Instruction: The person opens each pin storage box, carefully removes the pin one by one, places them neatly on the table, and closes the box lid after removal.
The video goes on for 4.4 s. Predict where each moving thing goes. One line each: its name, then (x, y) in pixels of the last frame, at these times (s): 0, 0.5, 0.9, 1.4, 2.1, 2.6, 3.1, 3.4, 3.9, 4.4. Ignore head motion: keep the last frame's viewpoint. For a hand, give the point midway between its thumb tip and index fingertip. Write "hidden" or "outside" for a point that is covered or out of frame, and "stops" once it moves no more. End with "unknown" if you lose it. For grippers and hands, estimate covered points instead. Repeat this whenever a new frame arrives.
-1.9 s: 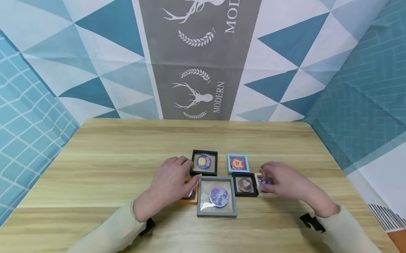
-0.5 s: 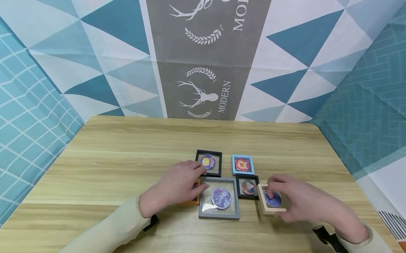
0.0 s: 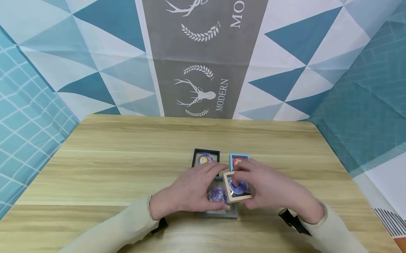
beige pin storage box: (239, 186) (229, 181) (226, 172) (224, 171) (222, 170) (220, 171) (220, 172) (219, 172) (220, 173) (221, 174)
small round blue pin: (239, 186) (228, 181) (223, 172) (222, 171) stops
left hand: (226, 187) (222, 183) (217, 175) (215, 173) (214, 172) (213, 172) (212, 172) (212, 173) (213, 174) (214, 176)
right hand: (238, 198) (223, 191) (222, 182) (221, 181) (220, 182) (218, 182) (215, 183) (214, 182) (214, 187) (214, 190)

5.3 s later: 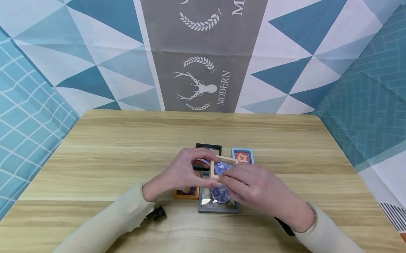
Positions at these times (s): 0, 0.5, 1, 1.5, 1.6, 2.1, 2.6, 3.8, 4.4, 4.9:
beige pin storage box: (224, 169) (223, 169) (222, 171) (223, 175) (223, 176) (224, 178) (223, 168) (216, 169) (217, 176) (218, 177)
small round blue pin: (223, 169) (221, 169) (221, 169) (221, 174) (220, 174) (221, 177) (221, 168) (214, 172) (215, 180) (217, 184)
left hand: (216, 174) (215, 174) (213, 179) (213, 185) (213, 186) (213, 188) (212, 177) (205, 155) (206, 158) (208, 160)
right hand: (220, 183) (216, 187) (213, 188) (210, 191) (210, 192) (217, 197) (222, 170) (220, 163) (221, 174) (210, 189)

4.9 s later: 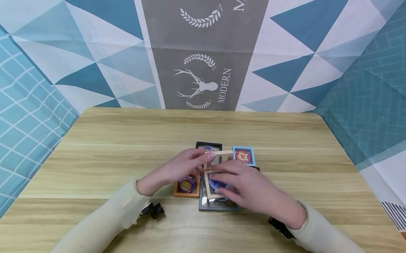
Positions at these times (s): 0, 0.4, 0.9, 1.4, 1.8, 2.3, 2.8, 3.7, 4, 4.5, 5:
beige pin storage box: (219, 176) (218, 177) (209, 173) (208, 170) (208, 171) (209, 170) (210, 170) (217, 174) (218, 171) (219, 169) (222, 165)
small round blue pin: (218, 183) (220, 184) (219, 193) (204, 237) (203, 234) (203, 234) (206, 237) stops
left hand: (209, 158) (209, 160) (202, 157) (200, 154) (201, 155) (202, 156) (204, 156) (211, 169) (211, 170) (211, 173) (214, 163)
right hand: (210, 187) (210, 187) (209, 199) (198, 245) (200, 252) (199, 252) (211, 210) (225, 159) (224, 159) (224, 161) (228, 157)

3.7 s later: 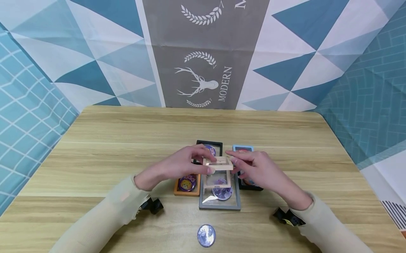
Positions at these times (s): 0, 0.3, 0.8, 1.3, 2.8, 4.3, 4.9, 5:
beige pin storage box: (218, 172) (218, 170) (219, 167) (223, 164) (244, 166) (275, 163) stops
left hand: (211, 167) (212, 168) (212, 172) (214, 162) (217, 163) (211, 193) (207, 206) (207, 208)
right hand: (226, 158) (225, 158) (225, 159) (229, 156) (244, 157) (277, 155) (264, 155) (262, 155)

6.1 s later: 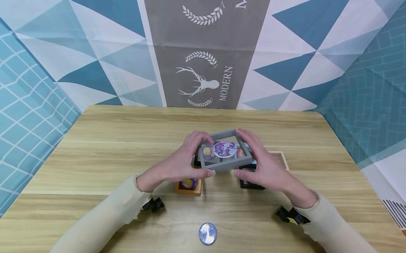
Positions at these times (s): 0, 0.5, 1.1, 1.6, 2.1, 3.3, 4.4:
large gray pin storage box: (225, 151) (225, 152) (222, 153) (218, 160) (220, 166) (218, 170) (219, 173)
large round purple pin: (225, 149) (226, 150) (222, 151) (219, 162) (223, 169) (225, 197) (233, 235)
left hand: (210, 159) (211, 161) (211, 156) (204, 144) (208, 146) (207, 153) (210, 161)
right hand: (232, 150) (231, 148) (229, 150) (223, 157) (220, 169) (220, 191) (228, 220)

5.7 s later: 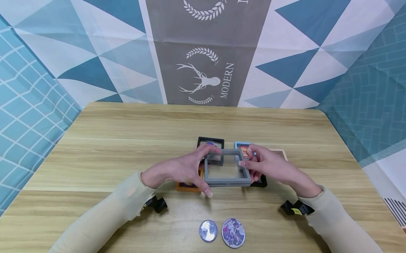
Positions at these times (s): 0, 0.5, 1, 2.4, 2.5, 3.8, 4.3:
large gray pin storage box: (227, 168) (228, 166) (229, 183) (223, 188) stops
orange storage box with pin: (189, 184) (189, 184) (189, 184) (192, 180) (192, 180) (220, 168) (220, 167)
left hand: (214, 173) (213, 161) (211, 172) (194, 185) (193, 183) (218, 170) (216, 172)
right hand: (242, 164) (244, 162) (244, 176) (238, 179) (238, 179) (219, 168) (219, 166)

